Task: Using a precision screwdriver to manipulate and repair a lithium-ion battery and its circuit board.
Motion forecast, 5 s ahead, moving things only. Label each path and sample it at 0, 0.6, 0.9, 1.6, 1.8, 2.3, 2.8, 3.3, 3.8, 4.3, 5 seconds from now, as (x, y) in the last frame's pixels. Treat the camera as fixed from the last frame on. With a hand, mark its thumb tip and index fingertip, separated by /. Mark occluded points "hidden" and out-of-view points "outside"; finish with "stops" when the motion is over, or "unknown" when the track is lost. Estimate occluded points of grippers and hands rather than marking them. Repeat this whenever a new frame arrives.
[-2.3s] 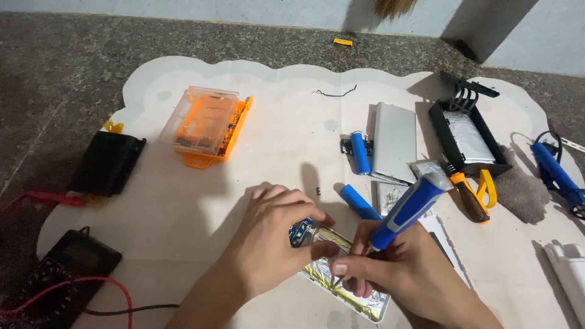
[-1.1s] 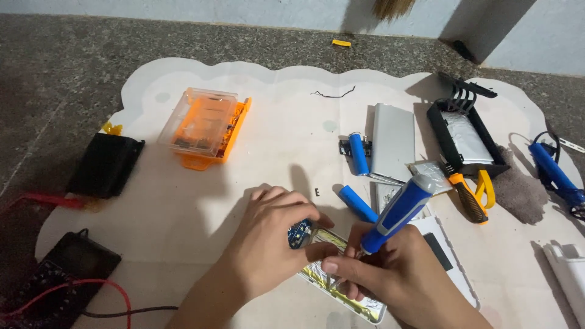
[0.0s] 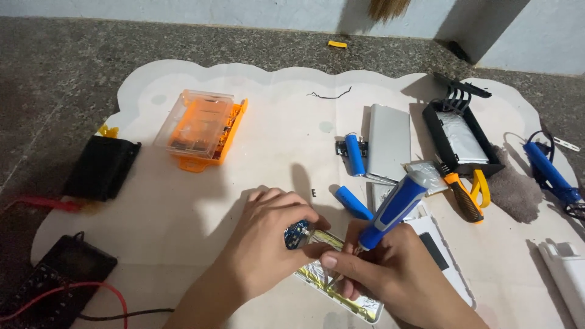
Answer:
blue and grey precision screwdriver: (384, 222) (382, 223) (381, 229) (376, 251) (383, 244) (380, 254) (384, 252) (411, 260) (437, 269) (441, 263) (445, 263)
left hand: (332, 248)/(326, 232) (331, 248)/(326, 232) (332, 250)/(326, 234) (334, 251)/(328, 232) (335, 254)/(328, 231) (333, 252)/(326, 231) (332, 254)/(323, 232) (331, 270)/(321, 245) (330, 277)/(313, 245) stops
right hand: (321, 257)/(345, 274) (321, 259)/(347, 272) (317, 262)/(345, 280) (314, 281)/(343, 291) (316, 274)/(350, 291) (315, 283)/(346, 294) (319, 282)/(346, 293) (340, 299)/(358, 294) (361, 291)/(363, 290) (366, 287)/(374, 289) (371, 288)/(377, 285)

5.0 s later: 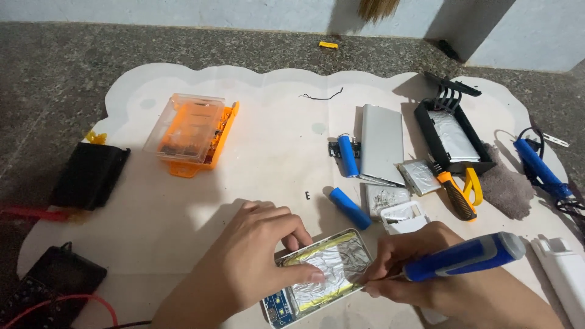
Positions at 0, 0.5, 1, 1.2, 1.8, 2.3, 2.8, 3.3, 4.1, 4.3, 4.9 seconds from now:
blue and grey precision screwdriver: (439, 264) (447, 256) (459, 249) (458, 253) (463, 253) (463, 249) (414, 247) (409, 253) (405, 251) (401, 260) (406, 252)
open power bank with foil battery and circuit board: (316, 278) (318, 277) (319, 277) (319, 277) (320, 276) (321, 274) (321, 267) stops
left hand: (325, 282)/(305, 252) (326, 283)/(306, 253) (327, 281)/(306, 253) (325, 281)/(308, 252) (324, 280)/(310, 252) (322, 272)/(312, 248) (319, 244)/(324, 237) stops
right hand: (367, 291)/(372, 288) (374, 285)/(381, 285) (386, 277)/(396, 280) (382, 283)/(395, 285) (389, 281)/(405, 283) (390, 277)/(402, 284) (336, 281)/(351, 282) (334, 285)/(347, 289) (328, 286)/(340, 289) stops

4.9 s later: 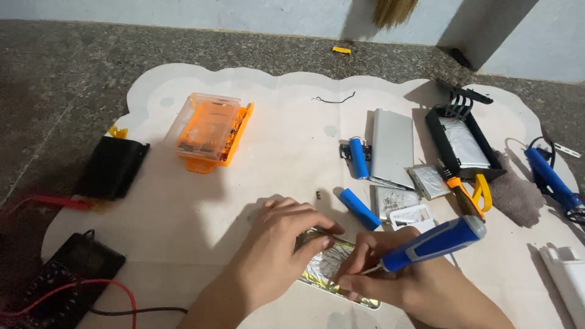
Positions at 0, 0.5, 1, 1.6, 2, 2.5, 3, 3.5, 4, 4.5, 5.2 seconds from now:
blue and grey precision screwdriver: (414, 250) (412, 257) (411, 258) (409, 251) (410, 251) (408, 254) (411, 252) (425, 226) (433, 215) (433, 231) (429, 238)
open power bank with foil battery and circuit board: (327, 264) (327, 264) (327, 264) (327, 265) (327, 265) (327, 265) (327, 265) (329, 268) (332, 273) (336, 275) (334, 270)
left hand: (330, 239)/(336, 234) (328, 238)/(336, 234) (328, 240)/(335, 233) (328, 240)/(337, 233) (329, 240)/(336, 234) (328, 241)/(336, 234) (329, 240)/(335, 233) (331, 230)/(336, 222) (347, 248)/(345, 243) (351, 266)/(355, 256) (341, 257)/(354, 245)
right hand: (336, 283)/(350, 287) (336, 283)/(353, 289) (336, 283)/(355, 288) (334, 281)/(353, 287) (333, 281)/(354, 286) (332, 280)/(353, 288) (334, 280)/(356, 286) (345, 261)/(360, 256) (370, 220)/(375, 230) (494, 173)/(460, 193) (503, 178)/(459, 216)

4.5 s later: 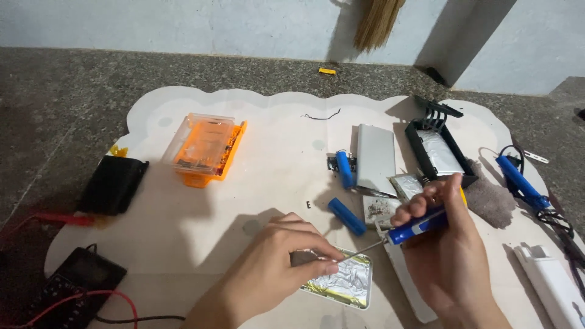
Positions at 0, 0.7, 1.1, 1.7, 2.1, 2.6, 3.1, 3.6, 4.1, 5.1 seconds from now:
blue and grey precision screwdriver: (409, 231) (407, 238) (406, 243) (402, 242) (400, 243) (397, 244) (394, 246) (391, 249) (402, 243) (404, 242)
right hand: (458, 177)/(431, 196) (467, 181)/(432, 217) (464, 184)/(437, 223) (450, 185)/(430, 228) (449, 184)/(425, 228) (446, 186)/(424, 230) (445, 186)/(421, 229) (450, 193)/(419, 231) (461, 187)/(432, 228) (450, 182)/(434, 229)

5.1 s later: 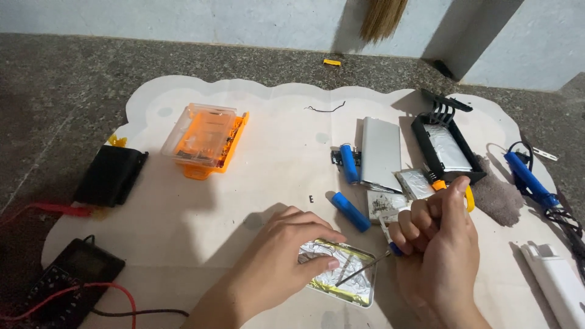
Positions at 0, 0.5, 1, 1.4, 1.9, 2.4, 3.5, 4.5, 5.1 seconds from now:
right hand: (462, 178)/(442, 226) (461, 181)/(440, 230) (464, 183)/(439, 232) (463, 185)/(436, 231) (464, 183)/(437, 231) (468, 179)/(448, 226) (461, 184)/(437, 230) (481, 183)/(455, 233) (463, 181)/(443, 228)

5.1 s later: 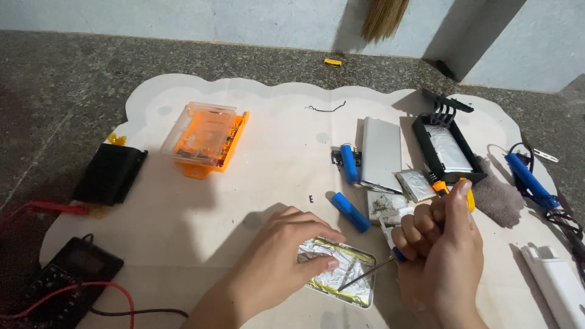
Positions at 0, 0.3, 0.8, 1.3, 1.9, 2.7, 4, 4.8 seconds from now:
blue and grey precision screwdriver: (414, 245) (412, 246) (409, 254) (413, 265) (407, 263) (409, 266) (403, 266) (404, 274)
open power bank with foil battery and circuit board: (325, 268) (326, 268) (325, 269) (325, 268) (324, 268) (324, 268) (322, 268) (313, 275)
left hand: (336, 263)/(343, 243) (336, 263)/(344, 243) (336, 263)/(342, 241) (334, 263)/(339, 238) (333, 263)/(340, 239) (333, 262)/(340, 241) (332, 263)/(339, 242) (325, 270)/(308, 249)
right hand: (465, 181)/(444, 229) (464, 183)/(443, 233) (470, 190)/(441, 236) (493, 210)/(451, 251) (486, 210)/(444, 246) (502, 224)/(450, 259) (482, 220)/(438, 255) (471, 240)/(409, 259)

